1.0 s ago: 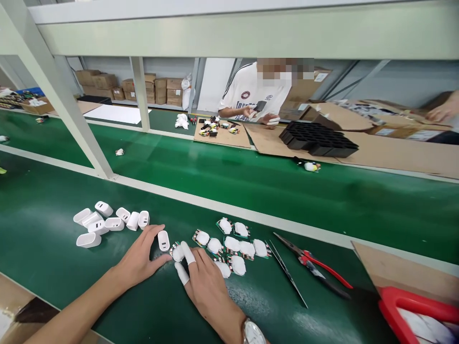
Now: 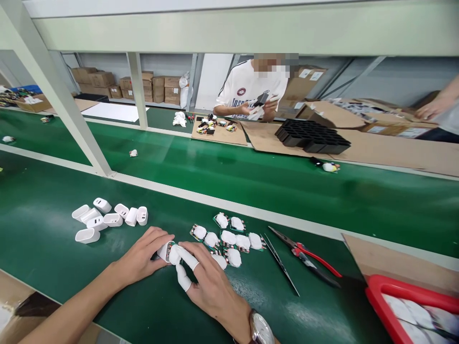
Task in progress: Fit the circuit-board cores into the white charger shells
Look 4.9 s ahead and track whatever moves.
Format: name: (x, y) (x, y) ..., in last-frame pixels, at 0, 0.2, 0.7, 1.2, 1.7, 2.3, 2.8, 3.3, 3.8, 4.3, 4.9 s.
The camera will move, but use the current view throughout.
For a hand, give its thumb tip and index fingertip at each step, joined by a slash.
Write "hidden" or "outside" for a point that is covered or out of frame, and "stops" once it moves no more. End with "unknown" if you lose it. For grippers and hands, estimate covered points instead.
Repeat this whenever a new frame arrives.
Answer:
white charger shell: (165, 251) (166, 252) (168, 254) (169, 255) (171, 254) (170, 257) (166, 255) (165, 249) (187, 172) (213, 183) (213, 183)
white-padded circuit-board core: (133, 153) (133, 153) (133, 153) (133, 153) (133, 153) (133, 153) (133, 153) (133, 153) (133, 153) (241, 171) (209, 264)
left hand: (171, 258)/(177, 238) (170, 258)/(177, 239) (171, 261)/(178, 242) (167, 260)/(173, 248) (165, 261)/(171, 263) (167, 262)/(173, 264) (167, 262)/(170, 266) (161, 245)/(159, 247) (168, 171)/(162, 173) (224, 174)/(225, 174) (164, 240)/(170, 220)
right hand: (185, 264)/(176, 250) (184, 264)/(175, 251) (181, 266)/(174, 257) (179, 265)/(169, 253) (177, 265)/(169, 255) (179, 263)/(166, 253) (179, 253)/(174, 257) (191, 261)/(181, 247) (176, 277)/(179, 271) (172, 263)/(178, 261) (196, 258)/(192, 251)

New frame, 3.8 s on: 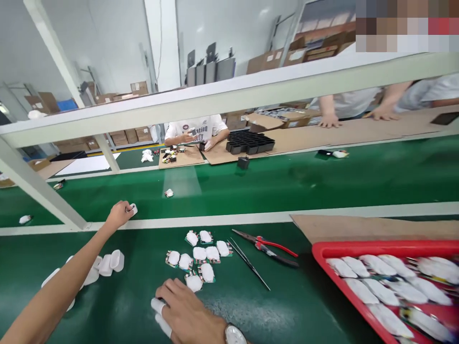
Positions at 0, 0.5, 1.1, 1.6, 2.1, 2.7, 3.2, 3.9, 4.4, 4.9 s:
white charger shell: (132, 209) (150, 213) stops
white charger shell: (117, 261) hidden hidden (137, 270) (145, 273) (143, 278) (146, 284) (138, 290) (136, 288) (139, 274)
white-padded circuit-board core: (169, 193) (178, 195) (160, 282) (167, 282) (174, 285) (175, 287) (172, 293) (166, 296) (165, 295) hidden
left hand: (137, 209)/(132, 212) (187, 196)/(188, 196) (137, 279)/(139, 255) (137, 279)/(138, 278) (149, 285)/(148, 258) (149, 288)/(153, 265) (152, 297)/(155, 268) (148, 302)/(149, 284) (148, 303)/(151, 292) (146, 274)/(148, 274)
right hand: (159, 319)/(160, 311) (154, 305)/(160, 300) (167, 287)/(163, 281) (171, 296)/(162, 288) (166, 288)/(154, 273) (170, 289)/(158, 284) (160, 296)/(151, 284) (158, 299)/(146, 293) (162, 288)/(154, 282) (179, 269)/(174, 262)

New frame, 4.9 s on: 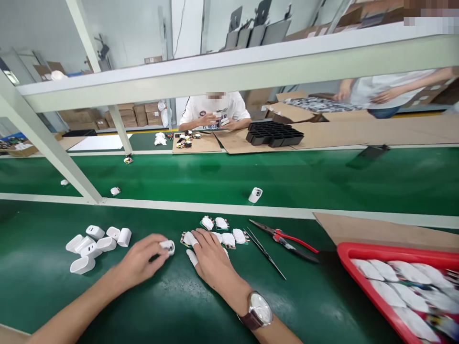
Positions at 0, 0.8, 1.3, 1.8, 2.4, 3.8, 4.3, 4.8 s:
white charger shell: (167, 248) (168, 195) stops
white charger shell: (124, 237) (124, 237) (134, 240) (147, 248) (145, 255) (163, 271) (165, 273) (166, 268)
white-padded circuit-board core: (115, 191) (132, 194) (166, 245) (163, 267) (164, 271) (162, 268) (162, 272) (165, 267)
left hand: (163, 249)/(166, 250) (140, 197)/(141, 195) (137, 243)/(148, 225) (145, 240)/(150, 244) (149, 269)/(150, 244) (161, 278)/(168, 260) (156, 279)/(168, 269) (160, 279)/(166, 273)
right hand: (194, 249)/(190, 243) (192, 264)/(191, 257) (177, 262)/(173, 250) (172, 283)/(163, 270) (179, 278)/(166, 267) (166, 280)/(162, 271) (169, 277)/(160, 273) (245, 249)/(240, 235)

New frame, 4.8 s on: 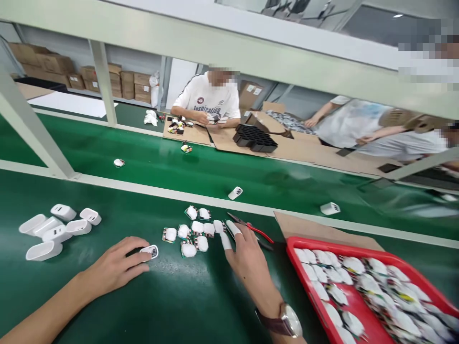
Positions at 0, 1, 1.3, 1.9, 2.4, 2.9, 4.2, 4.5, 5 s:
white charger shell: (149, 252) (144, 249) (142, 248) (145, 250) (167, 193) (182, 180) stops
white charger shell: (90, 217) (90, 217) (90, 217) (90, 217) (90, 217) (90, 217) (127, 233) (131, 235) (129, 243)
white-padded circuit-board core: (119, 162) (119, 162) (119, 162) (119, 162) (119, 162) (187, 170) (151, 250) (150, 248) (145, 248)
metal tweezers: (231, 239) (160, 246) (158, 249) (234, 232) (242, 242) stops
left hand: (144, 263)/(151, 258) (143, 256)/(144, 236) (144, 256)/(144, 240) (145, 256)/(151, 248) (149, 192)/(146, 191) (180, 180)/(185, 170) (129, 234)/(133, 229) (137, 238)/(142, 223) (130, 254)/(140, 231)
right hand: (226, 238)/(223, 225) (182, 257)/(171, 263) (171, 255)/(164, 261) (241, 241)/(238, 229) (205, 235)/(200, 230) (190, 246)/(190, 233) (158, 261)/(154, 252) (156, 259)/(150, 248) (159, 253)/(152, 244)

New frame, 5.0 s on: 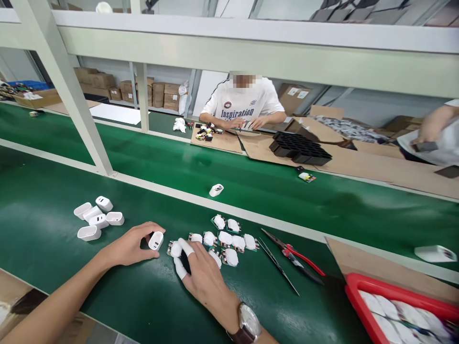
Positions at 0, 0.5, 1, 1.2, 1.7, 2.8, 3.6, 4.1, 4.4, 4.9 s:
white charger shell: (156, 241) (162, 230) (168, 241) (167, 240) (172, 243) (181, 243) (185, 246) (182, 181) (174, 173) (201, 178)
white charger shell: (115, 219) (115, 219) (115, 219) (115, 219) (115, 219) (115, 219) (115, 219) (115, 219) (115, 219) (148, 225)
white-padded circuit-board core: (174, 248) (188, 235) (180, 239) (177, 240) (174, 241) (179, 245) hidden hidden hidden hidden
white-padded circuit-board core: (196, 239) (196, 239) (196, 239) (196, 239) (196, 239) (196, 239) (195, 239) (194, 239) (191, 240) (186, 242)
left hand: (156, 252)/(166, 232) (164, 245)/(172, 238) (165, 252)/(171, 224) (165, 252)/(172, 225) (167, 256)/(173, 230) (167, 255)/(171, 257) (169, 247)/(166, 246) (170, 184)/(165, 187) (162, 175)/(158, 170) (147, 227)/(154, 218)
right hand: (184, 257)/(178, 246) (192, 251)/(187, 235) (189, 259)/(180, 245) (189, 258)/(180, 253) (176, 260)/(172, 253) (181, 257)/(176, 247) (191, 250)/(185, 238) (196, 251)/(196, 244) (195, 254)/(197, 248) (192, 255)/(187, 250)

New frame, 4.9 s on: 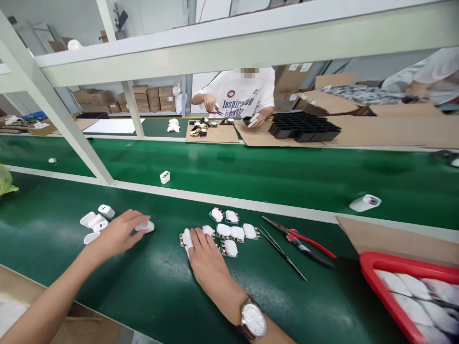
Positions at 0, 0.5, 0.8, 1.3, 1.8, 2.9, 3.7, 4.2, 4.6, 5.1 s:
white charger shell: (145, 226) (168, 233) (165, 243) (170, 250) (171, 250) (174, 254) (172, 252) stops
white-padded circuit-board core: (186, 240) (187, 240) (188, 236) (178, 247) (177, 248) (174, 251) stops
metal tweezers: (283, 252) (283, 252) (283, 252) (283, 252) (283, 252) (283, 252) (283, 252) (283, 252) (269, 242) (184, 248)
left hand: (144, 229)/(151, 220) (170, 248)/(171, 218) (171, 258)/(171, 221) (181, 257)/(178, 240) (180, 254)/(178, 236) (182, 261)/(180, 243) (174, 255)/(175, 254) (172, 260)/(174, 242) (168, 253)/(173, 256) (172, 257)/(172, 242)
right hand: (192, 252)/(187, 247) (194, 246)/(187, 233) (195, 242)/(189, 226) (187, 255)/(181, 242) (186, 256)/(180, 246) (181, 258)/(177, 256) (182, 258)/(168, 253) (197, 246)/(191, 226) (279, 257)/(274, 247) (212, 264)/(197, 263)

